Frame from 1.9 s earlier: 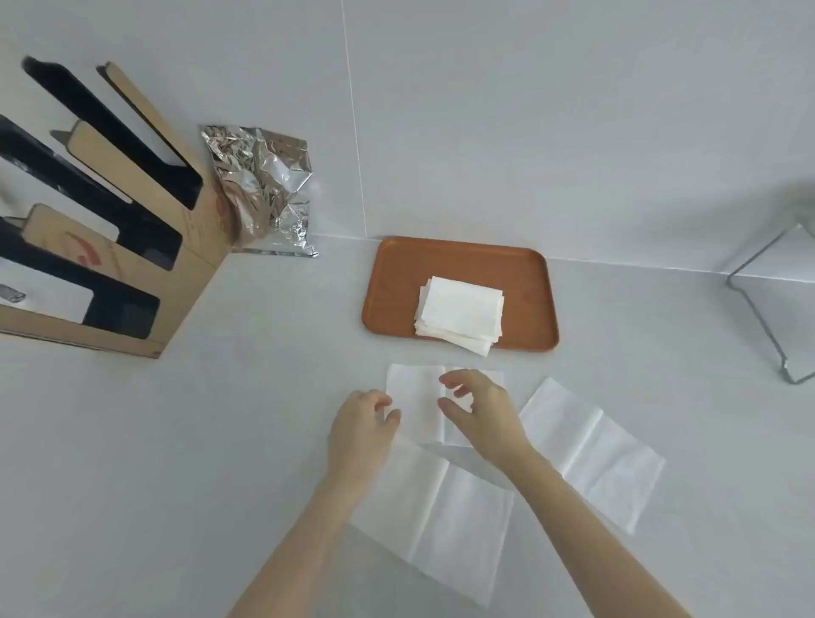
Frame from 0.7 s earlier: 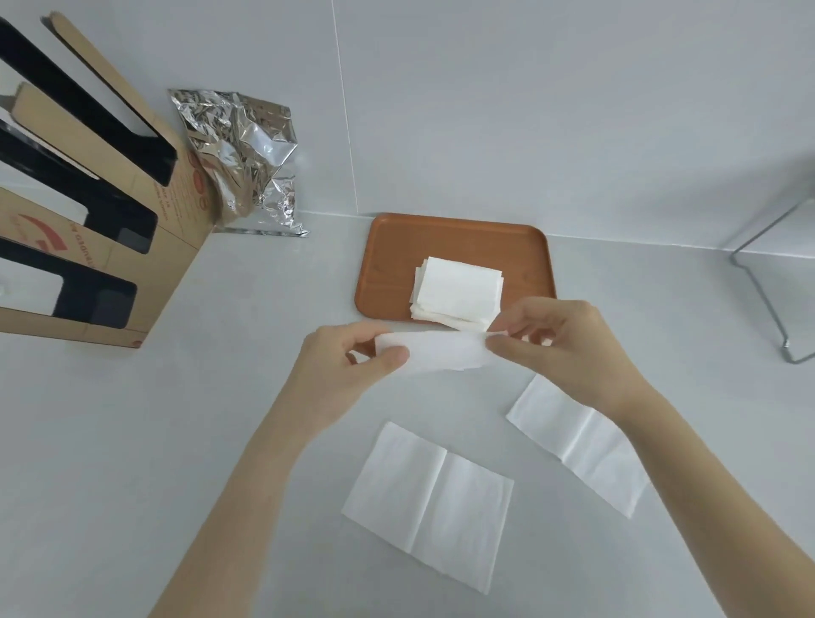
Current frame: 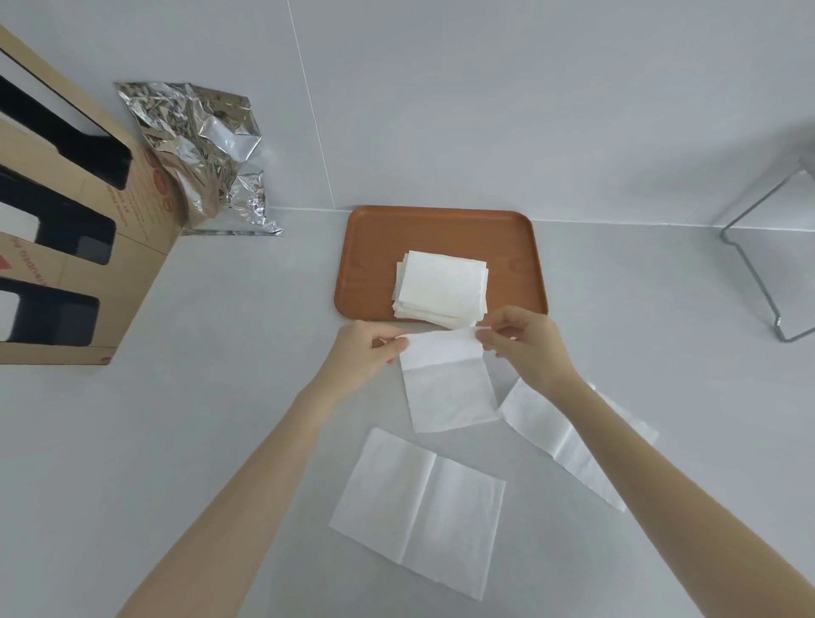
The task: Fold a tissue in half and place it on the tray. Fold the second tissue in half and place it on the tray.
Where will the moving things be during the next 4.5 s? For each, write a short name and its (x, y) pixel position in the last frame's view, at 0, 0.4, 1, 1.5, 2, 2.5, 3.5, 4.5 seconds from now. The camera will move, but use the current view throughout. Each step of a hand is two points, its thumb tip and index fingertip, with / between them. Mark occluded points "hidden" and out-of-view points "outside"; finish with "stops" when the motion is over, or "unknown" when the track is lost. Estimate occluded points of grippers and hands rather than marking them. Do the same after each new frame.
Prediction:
white paper tissue: (446, 378) (446, 392) (449, 397) (447, 344) (442, 290) (445, 290) (444, 276) (444, 276)
white paper tissue: (419, 510) (419, 510) (419, 510) (419, 510) (419, 510) (419, 510) (423, 525) (452, 461)
left hand: (408, 340)/(410, 350) (409, 411)/(414, 398) (409, 368)/(408, 363) (407, 323)/(415, 321) (413, 258)/(419, 258) (417, 261)/(412, 260) (491, 479)/(491, 481) (410, 425)/(418, 431)
right hand: (479, 334)/(482, 334) (496, 404)/(485, 406) (471, 351)/(467, 350) (488, 318)/(483, 322) (478, 263)/(475, 267) (489, 266)/(485, 259) (480, 592)/(484, 601) (497, 434)/(502, 440)

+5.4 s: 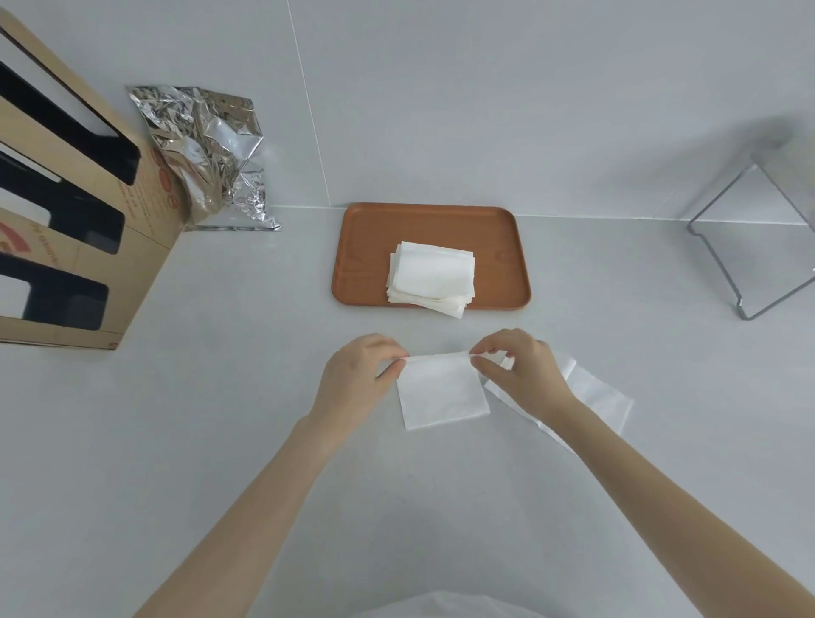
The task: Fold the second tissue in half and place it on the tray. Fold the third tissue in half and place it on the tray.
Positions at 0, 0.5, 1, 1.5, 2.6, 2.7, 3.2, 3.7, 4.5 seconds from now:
white paper tissue: (442, 389) (444, 400) (445, 404) (437, 295) (435, 271) stops
white paper tissue: (579, 395) (579, 395) (579, 395) (579, 395) (579, 395) (579, 395) (553, 404) (473, 337) (458, 399)
left hand: (400, 359)/(407, 359) (424, 418)/(417, 415) (402, 373)/(402, 373) (405, 267)/(407, 258) (467, 322)/(469, 326) (482, 355)/(483, 357) (484, 375)/(488, 377) (430, 308)/(437, 300) (412, 347)/(414, 345)
right hand: (475, 360)/(472, 359) (488, 409)/(484, 411) (468, 369)/(466, 366) (475, 271)/(476, 261) (525, 302)/(514, 307) (531, 321)/(518, 322) (538, 341)/(533, 345) (509, 304)/(501, 306) (481, 344)/(480, 348)

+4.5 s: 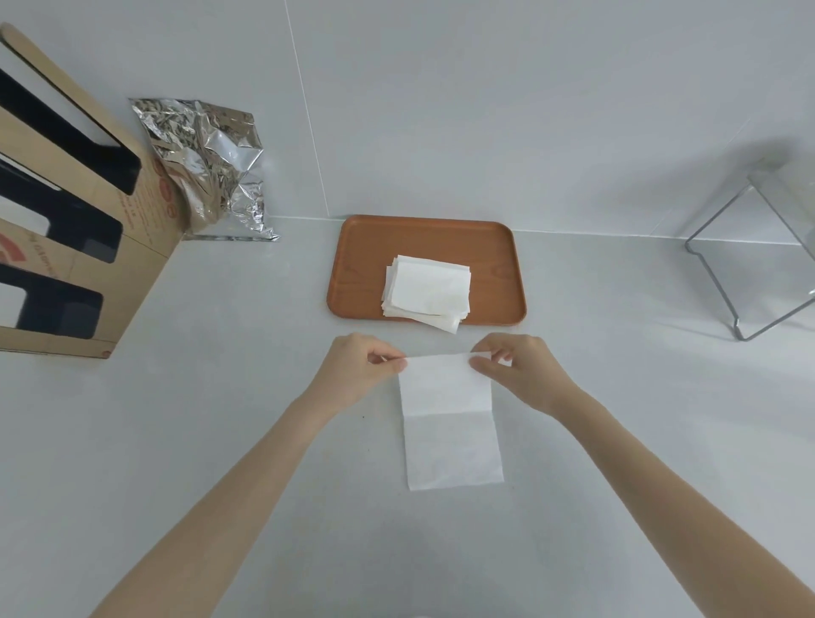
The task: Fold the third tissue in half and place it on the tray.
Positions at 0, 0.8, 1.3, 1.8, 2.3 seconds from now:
white paper tissue: (448, 418) (443, 444) (444, 443) (444, 319) (427, 268)
left hand: (404, 362)/(407, 360) (401, 476)/(405, 473) (405, 407)/(405, 396) (402, 308)/(407, 303) (396, 262)/(400, 261)
right hand: (474, 361)/(472, 365) (497, 483)/(486, 477) (486, 411)/(483, 403) (490, 307)/(488, 313) (463, 266)/(460, 270)

